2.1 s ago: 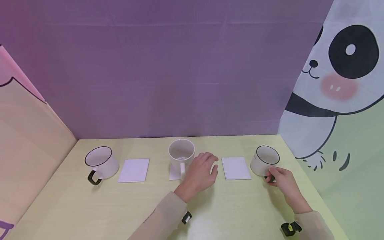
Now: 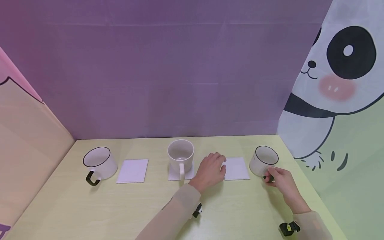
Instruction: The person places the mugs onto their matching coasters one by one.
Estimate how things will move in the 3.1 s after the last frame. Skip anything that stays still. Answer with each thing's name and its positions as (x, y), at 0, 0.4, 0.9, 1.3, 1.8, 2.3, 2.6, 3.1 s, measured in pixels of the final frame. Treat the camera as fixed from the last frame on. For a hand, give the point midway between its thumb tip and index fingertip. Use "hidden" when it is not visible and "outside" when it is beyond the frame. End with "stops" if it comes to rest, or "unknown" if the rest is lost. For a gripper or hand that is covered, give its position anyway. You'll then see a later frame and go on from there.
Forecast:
left hand: (218, 162) (219, 163) (219, 165) (219, 167) stops

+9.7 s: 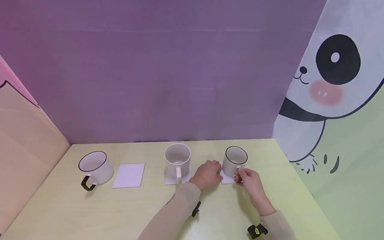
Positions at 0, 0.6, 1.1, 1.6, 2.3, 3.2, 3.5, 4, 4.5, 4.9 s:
left hand: (215, 173) (215, 173) (214, 175) (212, 177) (205, 184) (186, 177) (176, 174) (164, 170) (151, 168) (139, 165)

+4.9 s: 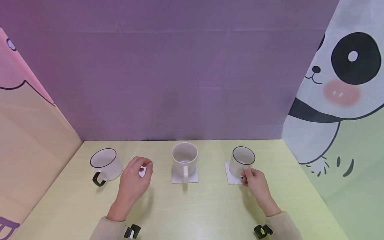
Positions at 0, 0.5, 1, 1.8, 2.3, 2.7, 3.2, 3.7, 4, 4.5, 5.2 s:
left hand: (147, 163) (141, 164) (127, 164) (110, 164) (96, 165) (90, 168) (92, 172) (99, 173) stops

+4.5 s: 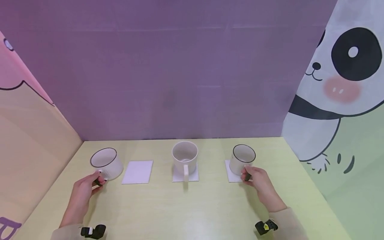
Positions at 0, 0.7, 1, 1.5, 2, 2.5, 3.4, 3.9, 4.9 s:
right hand: (237, 169) (243, 167) (242, 165) (232, 165) (219, 164) (212, 165) (199, 161) (190, 161) (175, 158)

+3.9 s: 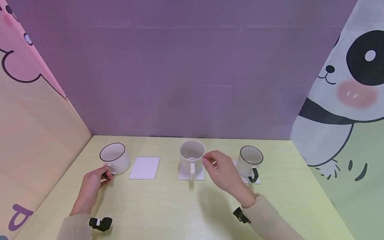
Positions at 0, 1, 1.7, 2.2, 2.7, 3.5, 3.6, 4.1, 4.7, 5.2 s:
right hand: (197, 159) (182, 156) (170, 156) (165, 156) (159, 155) (149, 155) (149, 155) (146, 154) (143, 155) (146, 155)

